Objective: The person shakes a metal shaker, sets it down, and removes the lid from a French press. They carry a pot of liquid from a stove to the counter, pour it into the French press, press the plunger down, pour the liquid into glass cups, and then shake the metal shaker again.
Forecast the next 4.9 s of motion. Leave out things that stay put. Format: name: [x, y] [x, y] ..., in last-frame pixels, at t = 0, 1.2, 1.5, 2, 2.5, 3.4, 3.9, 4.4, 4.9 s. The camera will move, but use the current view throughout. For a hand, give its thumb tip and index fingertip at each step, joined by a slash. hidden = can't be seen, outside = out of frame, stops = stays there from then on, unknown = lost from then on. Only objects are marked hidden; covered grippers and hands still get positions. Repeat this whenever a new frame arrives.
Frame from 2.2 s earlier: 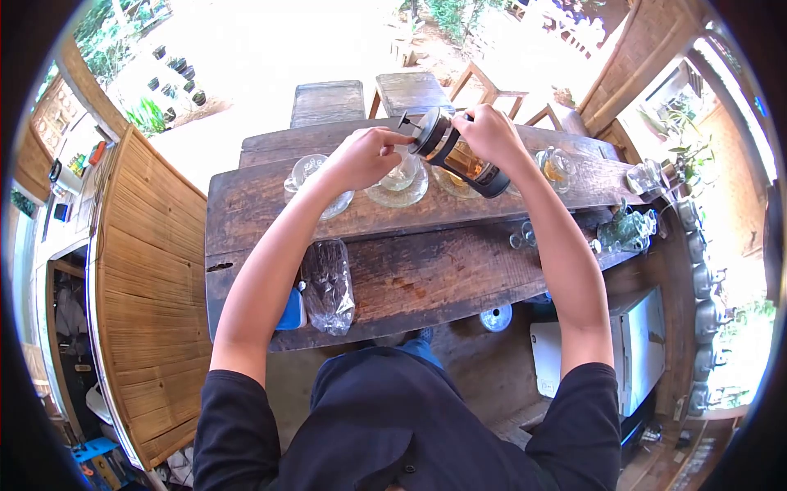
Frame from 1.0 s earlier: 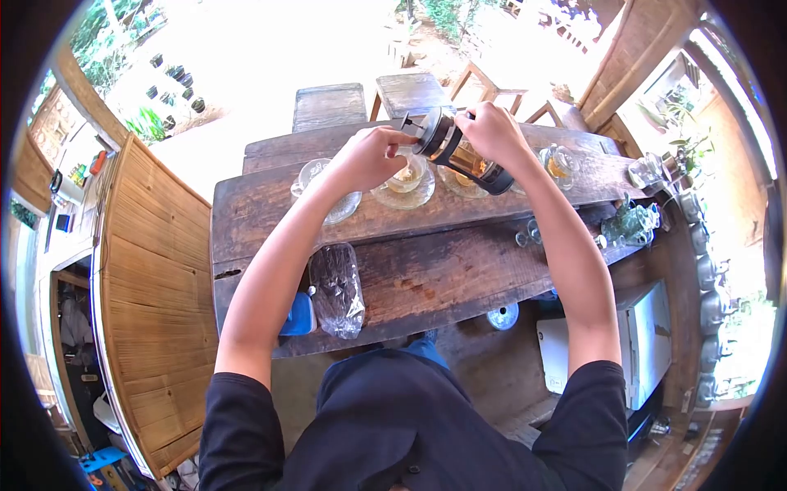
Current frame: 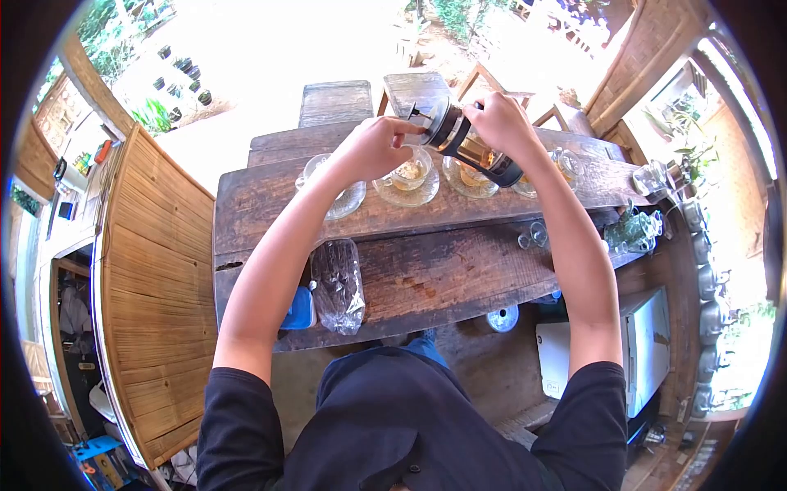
glass French press with black frame: [473, 145] [465, 142] [463, 142] [423, 129] [379, 144] [375, 144] stops
left hand: [402, 153]/[423, 131] [394, 152]/[413, 131] [397, 145]/[419, 119] [352, 139]/[370, 109] [308, 170]/[322, 145] [308, 172]/[318, 150] [311, 176]/[317, 156] [308, 171]/[315, 151] [305, 171]/[312, 152]
right hand: [466, 107]/[476, 119] [456, 107]/[468, 121] [468, 102]/[468, 110] [422, 86]/[432, 107] [354, 113]/[378, 117] [347, 113]/[371, 114] [343, 113]/[369, 117] [342, 115]/[363, 117] [334, 114]/[361, 115]

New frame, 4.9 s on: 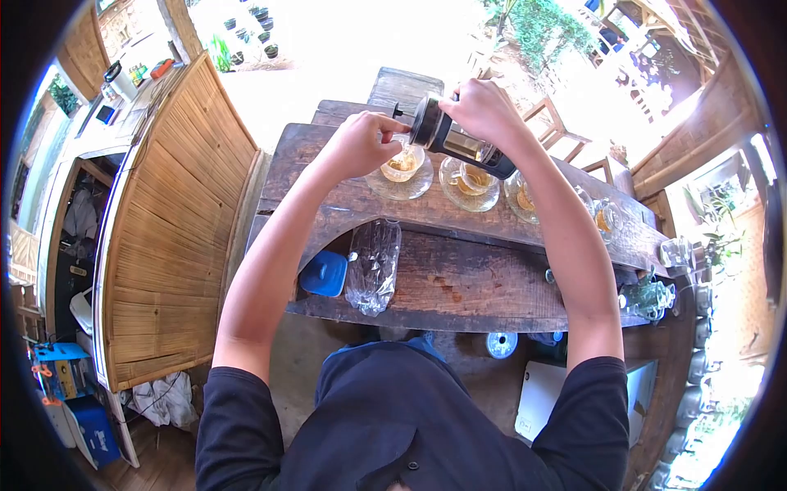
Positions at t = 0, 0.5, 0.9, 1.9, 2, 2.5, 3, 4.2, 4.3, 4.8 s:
glass French press with black frame: [462, 140] [462, 139] [460, 137] [457, 138] [456, 138] [456, 135] [485, 142] [535, 171] [535, 168] [531, 165]
left hand: [395, 144]/[405, 129] [394, 142]/[406, 127] [391, 143]/[402, 129] [390, 146]/[399, 130] [390, 146]/[399, 130] [389, 149]/[395, 130] [431, 130]/[443, 108] [486, 169]/[487, 158] [487, 168]/[485, 157] [482, 159]/[485, 146]
right hand: [439, 101]/[460, 111] [439, 100]/[459, 108] [436, 100]/[457, 107] [432, 104]/[454, 108] [431, 104]/[453, 108] [432, 101]/[452, 108] [492, 101]/[492, 114] [525, 137]/[528, 138] [515, 129]/[529, 132] [517, 122]/[533, 128]

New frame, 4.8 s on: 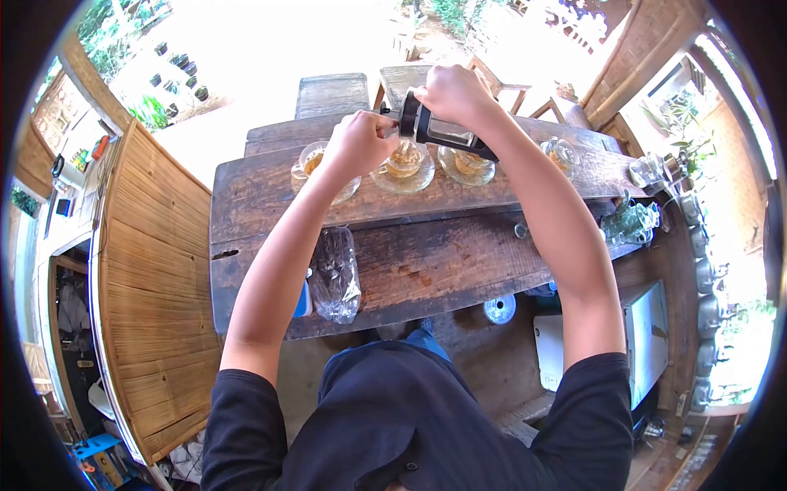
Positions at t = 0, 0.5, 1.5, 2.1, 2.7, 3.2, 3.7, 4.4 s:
glass French press with black frame: [449, 129] [454, 138] [536, 177] [616, 349] [620, 262] [606, 228] stops
left hand: [390, 140]/[392, 126] [392, 142]/[396, 126] [555, 221]/[574, 195] [599, 381]/[604, 356] [632, 307]/[632, 283] [626, 248]/[616, 245] [628, 250]/[615, 241] [585, 311]/[579, 301]
right hand: [416, 92]/[438, 91] [426, 97]/[447, 101] [578, 191]/[565, 198] [618, 368]/[612, 369] [627, 279]/[622, 279] [616, 242]/[610, 243] [616, 240]/[612, 240] [589, 256]/[604, 229]

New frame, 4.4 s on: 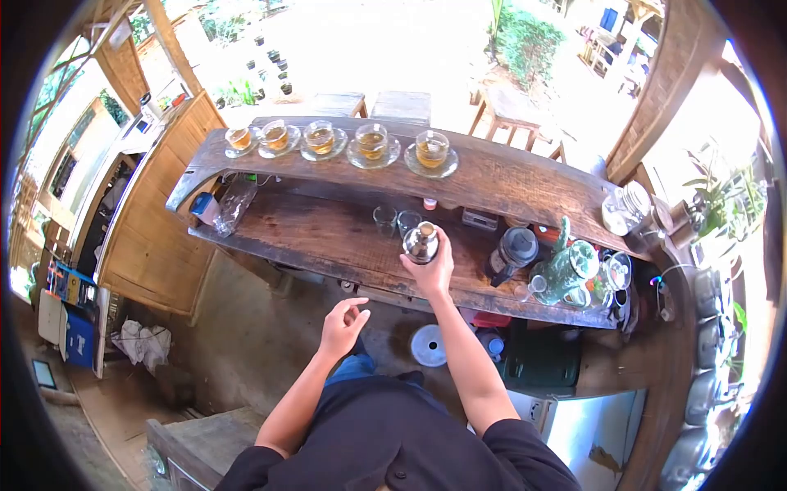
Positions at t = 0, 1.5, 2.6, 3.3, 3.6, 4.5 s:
stainless steel cocktail shaker: [421, 244] [302, 364] [339, 321] [278, 484] [378, 447] outside
left hand: [368, 316]/[364, 300] [274, 334]/[261, 301] [301, 344]/[311, 296] [267, 428]/[248, 426] [340, 440]/[363, 418] outside
right hand: [406, 255]/[438, 228] [228, 361]/[300, 345] [277, 326]/[348, 319] [204, 463]/outside [328, 451]/[396, 480] outside

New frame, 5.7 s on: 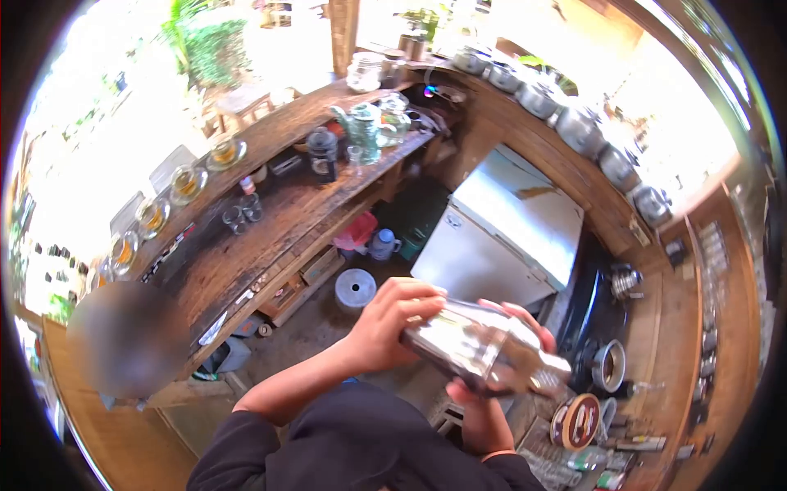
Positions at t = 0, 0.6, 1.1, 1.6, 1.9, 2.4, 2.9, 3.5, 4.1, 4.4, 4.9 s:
stainless steel cocktail shaker: [482, 347] [344, 244] [340, 181] [336, 179] [404, 142] [396, 158] [396, 172] [359, 183] [402, 172] [387, 179] [382, 172]
left hand: [432, 337]/[438, 303] [320, 256]/[287, 215] [315, 200]/[283, 172] [332, 211]/[294, 200] [368, 196]/[353, 166] [363, 204]/[349, 180] [371, 216]/[344, 190] [367, 219]/[329, 197] [374, 210]/[354, 182] [359, 212]/[341, 190] [376, 212]/[343, 186]
right hand: [430, 390]/[539, 316] [308, 292]/[337, 203] [327, 225]/[339, 138] [339, 203]/[339, 141] [417, 161]/[395, 96] [431, 202]/[408, 105] [412, 205]/[403, 123] [374, 193]/[375, 147] [410, 203]/[412, 136] [385, 216]/[400, 146] [382, 201]/[397, 138]

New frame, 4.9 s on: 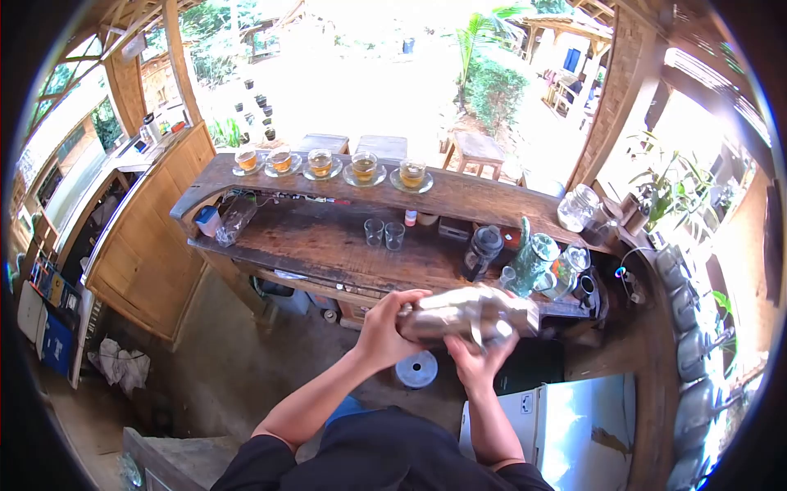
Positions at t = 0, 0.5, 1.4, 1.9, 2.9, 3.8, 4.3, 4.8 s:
stainless steel cocktail shaker: [466, 318] [449, 307] [471, 332] [462, 332] [470, 336] [473, 368] [483, 373] [482, 373]
left hand: [431, 342]/[420, 296] [429, 336]/[415, 294] [431, 329]/[421, 292] [424, 341]/[413, 310] [423, 339]/[417, 308] [427, 333]/[412, 319] [422, 341]/[406, 320] [422, 341]/[421, 329]
right hand: [437, 340]/[511, 300] [432, 325]/[483, 293] [437, 360]/[520, 300] [436, 366]/[493, 296] [440, 380]/[530, 306] [433, 428]/[530, 340] [451, 430]/[558, 343] [448, 424]/[546, 333]

